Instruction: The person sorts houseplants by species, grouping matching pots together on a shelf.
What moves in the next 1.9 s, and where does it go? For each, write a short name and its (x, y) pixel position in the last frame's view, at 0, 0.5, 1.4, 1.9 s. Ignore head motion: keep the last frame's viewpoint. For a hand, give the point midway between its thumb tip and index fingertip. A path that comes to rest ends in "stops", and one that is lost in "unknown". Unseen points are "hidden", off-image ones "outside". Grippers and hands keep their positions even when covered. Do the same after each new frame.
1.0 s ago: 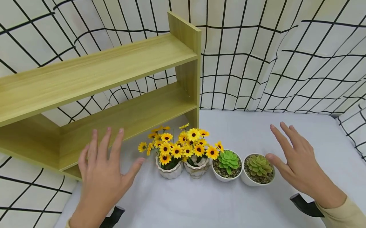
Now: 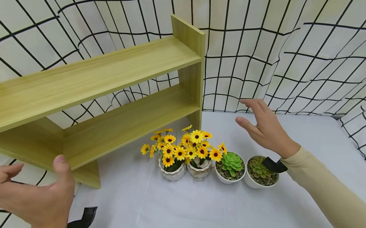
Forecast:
wooden two-tier shelf: (113, 101) (113, 101) (112, 101) (137, 94)
left hand: (34, 160) (16, 150) (18, 150) (49, 132)
right hand: (230, 110) (211, 97) (188, 87) (208, 89)

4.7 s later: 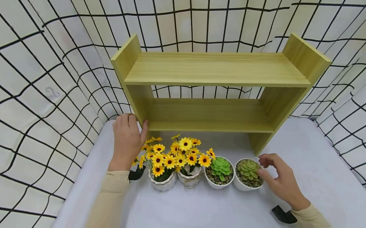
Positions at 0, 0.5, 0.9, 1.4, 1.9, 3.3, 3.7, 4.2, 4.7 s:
olive-green succulent in white pot: (248, 175) (248, 175) (248, 175) (249, 175) (250, 174) (229, 125) (215, 119) (202, 116) (198, 114)
right hand: (249, 163) (240, 170) (240, 172) (242, 173) (244, 172) (223, 125) (209, 117) (196, 113) (193, 111)

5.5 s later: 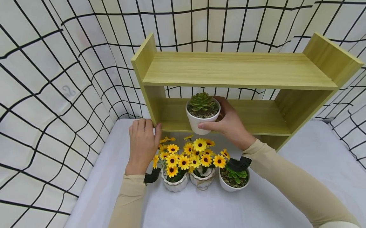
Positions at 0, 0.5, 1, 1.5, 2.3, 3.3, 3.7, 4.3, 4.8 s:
olive-green succulent in white pot: (203, 113) (194, 112) (186, 110) (177, 109) (173, 108) stops
right hand: (197, 112) (188, 109) (180, 108) (172, 106) (176, 105) (238, 147) (245, 160) (241, 172) (231, 175)

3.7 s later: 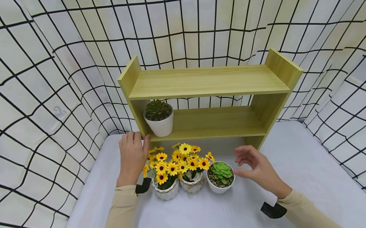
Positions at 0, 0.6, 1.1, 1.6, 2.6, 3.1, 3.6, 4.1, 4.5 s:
bright green succulent in white pot: (220, 177) (220, 177) (220, 177) (221, 177) (231, 164) (241, 151) (246, 133) (242, 120) (241, 118)
right hand: (227, 160) (226, 172) (218, 177) (214, 176) (225, 164) (235, 150) (240, 133) (236, 119) (235, 116)

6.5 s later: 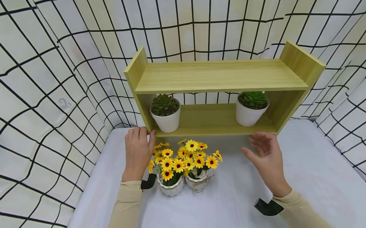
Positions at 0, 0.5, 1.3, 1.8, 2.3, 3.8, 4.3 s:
right hand: (241, 142) (215, 158) (194, 170) (190, 169) (191, 170) (193, 170) (197, 170)

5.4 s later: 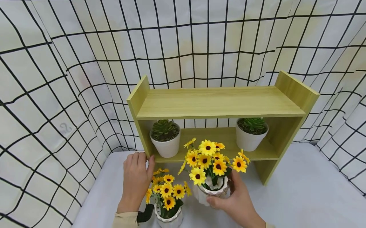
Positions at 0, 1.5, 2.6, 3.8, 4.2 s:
sunflowers in white pot with twine: (211, 173) (215, 144) (208, 103) (184, 81) (173, 77)
right hand: (205, 180) (209, 153) (201, 116) (179, 91) (168, 88)

